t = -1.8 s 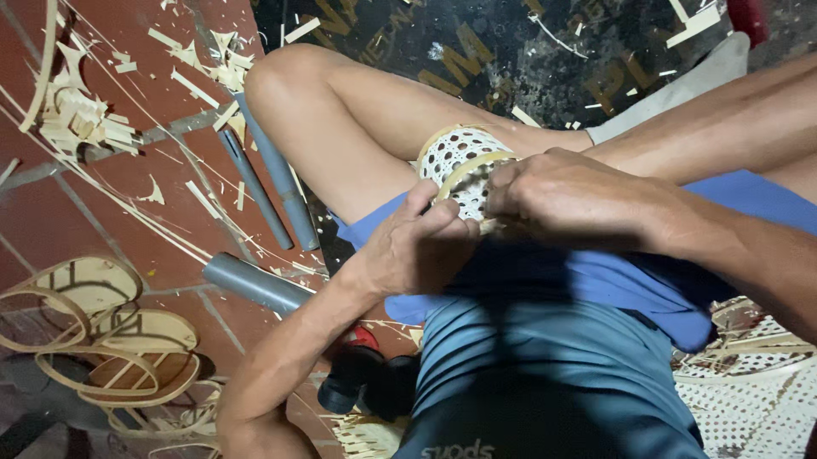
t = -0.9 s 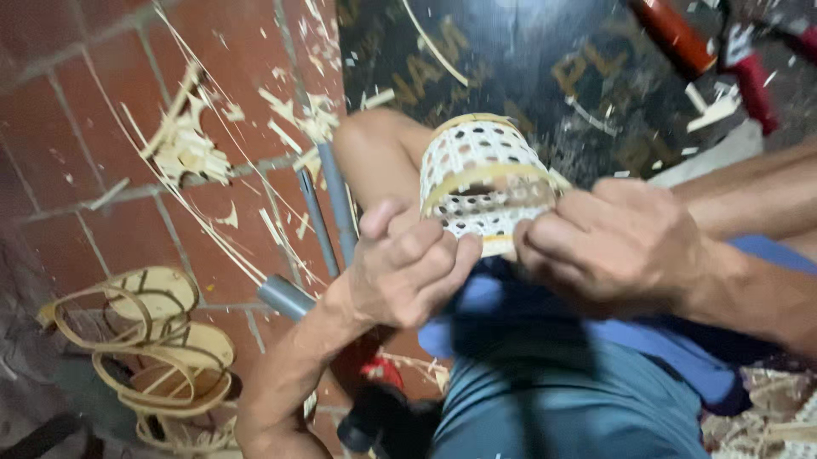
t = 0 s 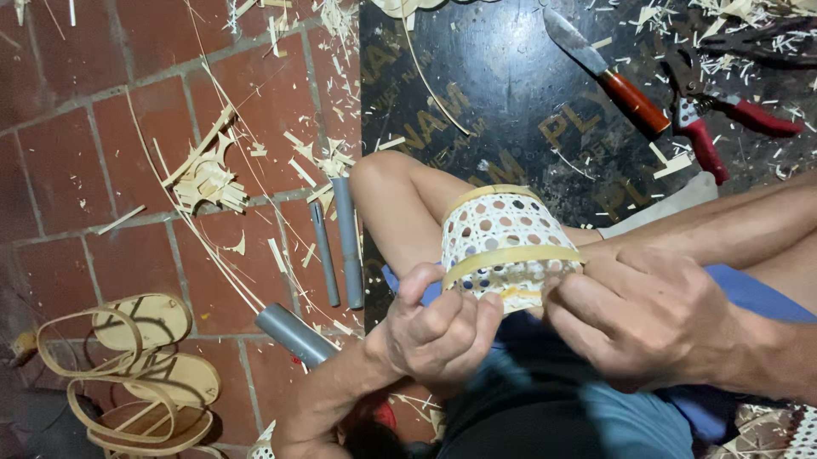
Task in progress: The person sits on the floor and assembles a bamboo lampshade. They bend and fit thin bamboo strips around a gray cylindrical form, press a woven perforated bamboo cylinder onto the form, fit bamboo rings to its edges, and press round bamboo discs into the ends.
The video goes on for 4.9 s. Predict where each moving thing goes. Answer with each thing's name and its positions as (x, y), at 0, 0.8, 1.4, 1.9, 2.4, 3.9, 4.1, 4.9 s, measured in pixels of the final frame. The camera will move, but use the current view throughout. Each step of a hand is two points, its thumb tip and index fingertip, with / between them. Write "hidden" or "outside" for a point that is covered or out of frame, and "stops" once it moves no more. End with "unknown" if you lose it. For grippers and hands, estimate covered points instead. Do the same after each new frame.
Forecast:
woven perforated bamboo cylinder: (506, 245) (512, 280) (520, 284) (549, 289) (543, 288) (534, 270) (538, 265) (552, 305)
thin bamboo rim strip: (513, 272) (515, 291) (524, 296) (562, 307) (551, 301) (536, 277) (538, 273) (554, 287)
left hand: (481, 318)/(493, 299) (504, 316)/(510, 296) (520, 332)/(532, 311) (548, 356)/(554, 343) (533, 351)/(545, 341) (530, 315)/(530, 303) (526, 315)/(533, 304) (526, 318)/(525, 308)
right hand: (563, 307)/(563, 291) (543, 313)/(558, 308) (585, 323)/(570, 315) (615, 364)/(569, 337) (571, 343)/(567, 343) (561, 312)/(541, 296) (566, 322)/(560, 313) (615, 357)/(615, 327)

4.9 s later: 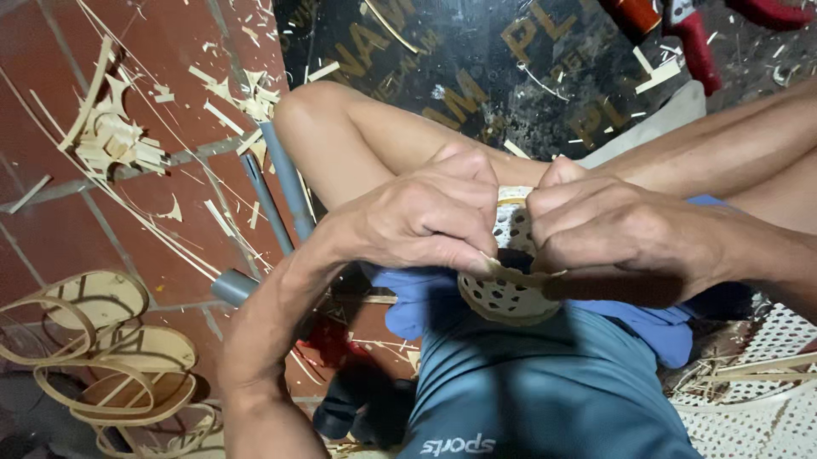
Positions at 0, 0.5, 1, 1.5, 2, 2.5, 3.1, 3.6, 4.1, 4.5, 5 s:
woven perforated bamboo cylinder: (511, 258) (461, 129) (485, 157) (475, 158) (470, 193) (467, 190) (466, 176) (465, 163) (507, 102) (514, 101) (507, 102)
thin bamboo rim strip: (513, 236) (462, 126) (488, 151) (476, 152) (468, 188) (465, 185) (463, 165) (464, 145) (504, 96) (511, 105) (510, 110)
left hand: (481, 276)/(480, 263) (502, 188)/(487, 176) (461, 137)/(452, 110) (445, 128)/(448, 108) (461, 164)/(460, 143) (453, 159)/(454, 143) (443, 141)/(446, 122) (445, 115)/(442, 96) (468, 90)/(480, 50) (495, 148)/(501, 114) (502, 155)/(497, 151)
right hand: (580, 314)/(582, 278) (581, 84)/(558, 78) (489, 129)/(514, 123) (482, 127)/(478, 110) (482, 158)/(466, 144) (481, 155)/(462, 143) (475, 137)/(461, 121) (503, 119)/(494, 106) (528, 133)/(535, 117) (531, 153)/(522, 137) (538, 161)/(538, 150)

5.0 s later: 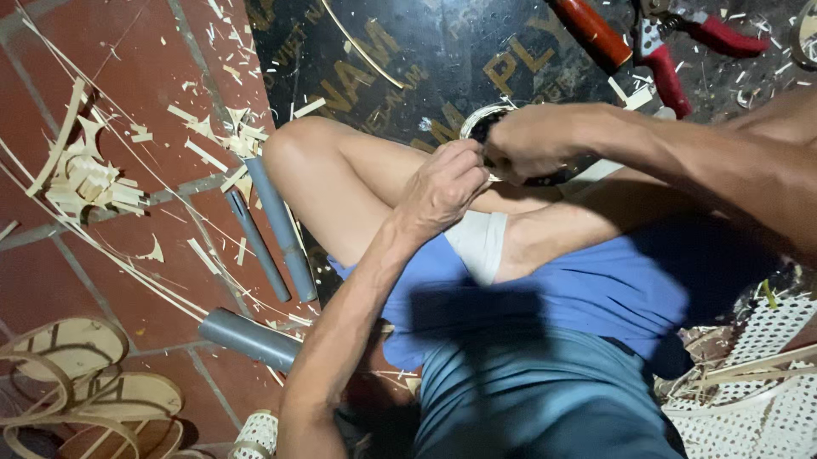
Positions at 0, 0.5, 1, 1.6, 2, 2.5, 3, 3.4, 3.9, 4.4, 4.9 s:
woven perforated bamboo cylinder: (489, 135) (513, 157) (513, 157) (513, 157) (513, 157) (513, 157) (513, 157) (502, 159) (474, 202) (469, 217) (459, 216)
thin bamboo rim strip: (490, 138) (517, 150) (504, 159) (499, 168) (494, 163) (489, 164) (495, 153) (493, 167) (477, 218) (460, 238) (447, 232)
left hand: (486, 182)/(481, 178) (482, 184)/(481, 178) (472, 205)/(470, 205) (475, 206)/(487, 194) (466, 208)/(484, 190) (463, 212)/(485, 196) (471, 206)/(486, 190) (470, 224)/(473, 217) (467, 280)/(466, 271) (439, 291)/(430, 290) (428, 282)/(426, 276)
right hand: (519, 184)/(518, 173) (565, 217)/(551, 202) (542, 230)/(529, 212) (527, 251)/(532, 239) (519, 234)/(514, 221) (516, 241)/(508, 223) (505, 213)/(498, 191) (497, 227)/(490, 192) (481, 268)/(470, 254) (480, 275)/(478, 262) (467, 260)/(458, 241)

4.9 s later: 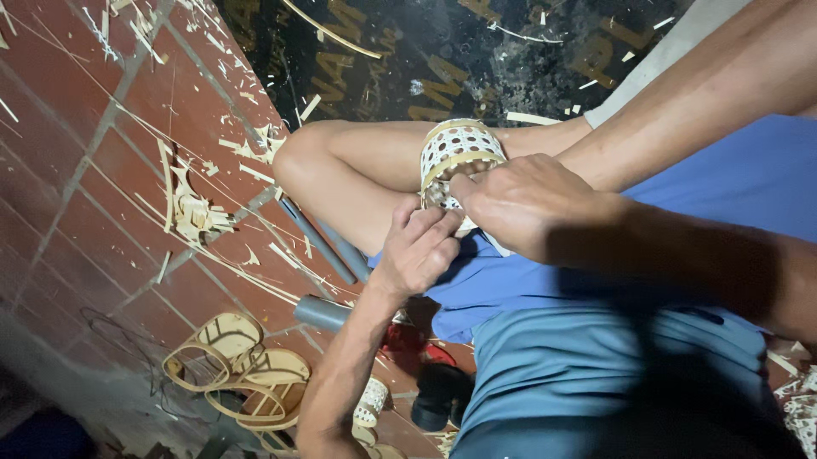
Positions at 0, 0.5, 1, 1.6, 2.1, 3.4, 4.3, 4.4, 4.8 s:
woven perforated bamboo cylinder: (461, 166) (461, 164) (461, 162) (468, 154) (486, 147) (477, 143) (466, 163) stops
thin bamboo rim strip: (465, 186) (467, 187) (469, 182) (481, 160) (506, 147) (493, 151) (475, 180) stops
left hand: (458, 244)/(449, 239) (462, 241)/(452, 239) (461, 239)/(450, 235) (480, 227)/(476, 216) (509, 224)/(506, 212) (485, 217)/(490, 204) (476, 215)/(459, 226) (475, 213)/(457, 228) (473, 210)/(451, 235)
right hand: (491, 213)/(479, 194) (491, 210)/(490, 192) (504, 208)/(466, 171) (587, 84)/(574, 75) (554, 137)/(553, 134) (544, 183)/(515, 172) (521, 213)/(523, 201) stops

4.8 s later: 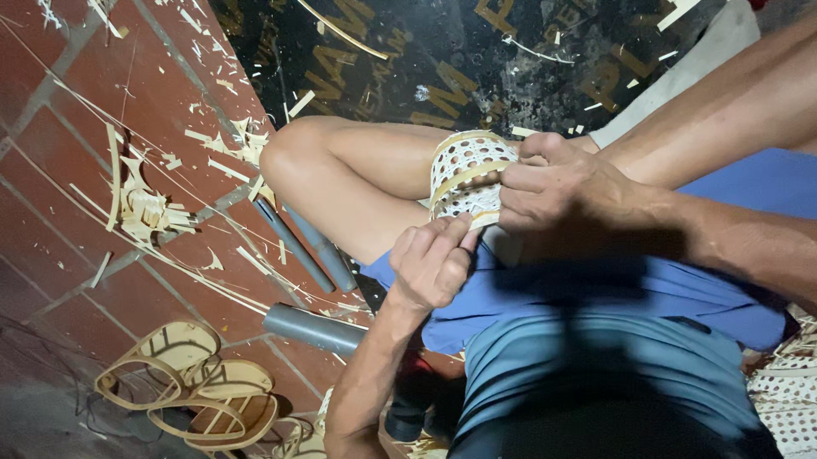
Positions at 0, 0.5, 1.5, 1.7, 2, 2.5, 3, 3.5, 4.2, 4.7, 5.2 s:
woven perforated bamboo cylinder: (472, 177) (474, 178) (480, 166) (482, 181) (503, 178) (478, 61) (480, 48) (462, 24) (479, 51) (490, 46) (512, 75)
thin bamboo rim strip: (476, 194) (480, 202) (486, 174) (469, 157) (469, 149) (478, 57) (479, 46) (461, 22) (478, 47) (489, 42) (519, 107)
left hand: (476, 224)/(456, 249) (478, 239)/(461, 258) (459, 227)/(450, 227) (455, 212)/(426, 204) (437, 190)/(417, 176) (532, 123)/(522, 104) (446, 49)/(435, 17) (438, 44)/outside (467, 8)/(444, 25) (455, 44)/(445, 32) (491, 107)/(487, 91)
right hand: (521, 226)/(531, 216) (514, 245)/(526, 241) (517, 233)/(526, 219) (520, 202)/(488, 170) (563, 107)/(548, 87) (523, 50)/(518, 32) (488, 4)/(509, 1) outside (507, 31)/(504, 17) (514, 38)/(534, 20) (540, 81)/(552, 69)

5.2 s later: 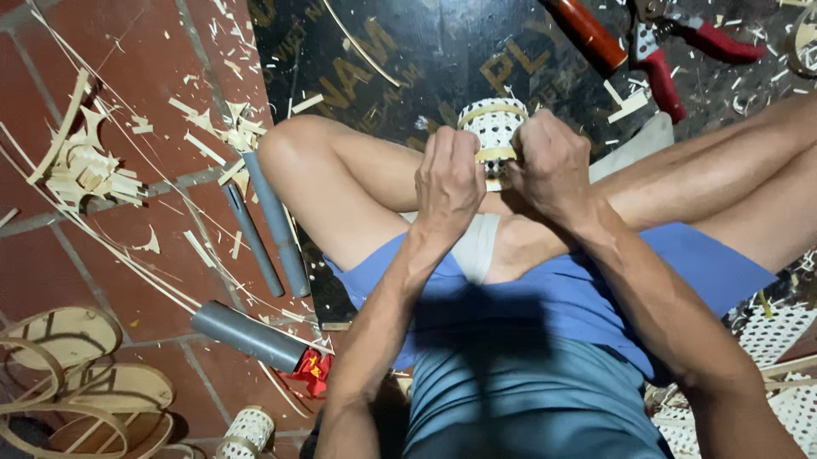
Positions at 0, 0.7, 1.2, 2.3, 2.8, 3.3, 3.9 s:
woven perforated bamboo cylinder: (494, 140) (491, 139) (498, 130) (483, 148) (494, 150) (494, 161) (494, 142)
thin bamboo rim strip: (495, 166) (492, 164) (497, 149) (483, 167) (494, 151) (494, 164) (494, 140)
left hand: (473, 160)/(475, 147) (466, 148)/(469, 143) (482, 143)/(485, 136) (463, 146)/(465, 142) (475, 142)/(467, 126) (491, 135)/(489, 126) (479, 114)/(475, 100)
right hand: (512, 151)/(525, 144) (498, 151)/(517, 144) (496, 144)/(520, 146) (496, 143)/(511, 131) (496, 124)/(498, 108) (517, 155)/(525, 137) (509, 143)/(527, 117)

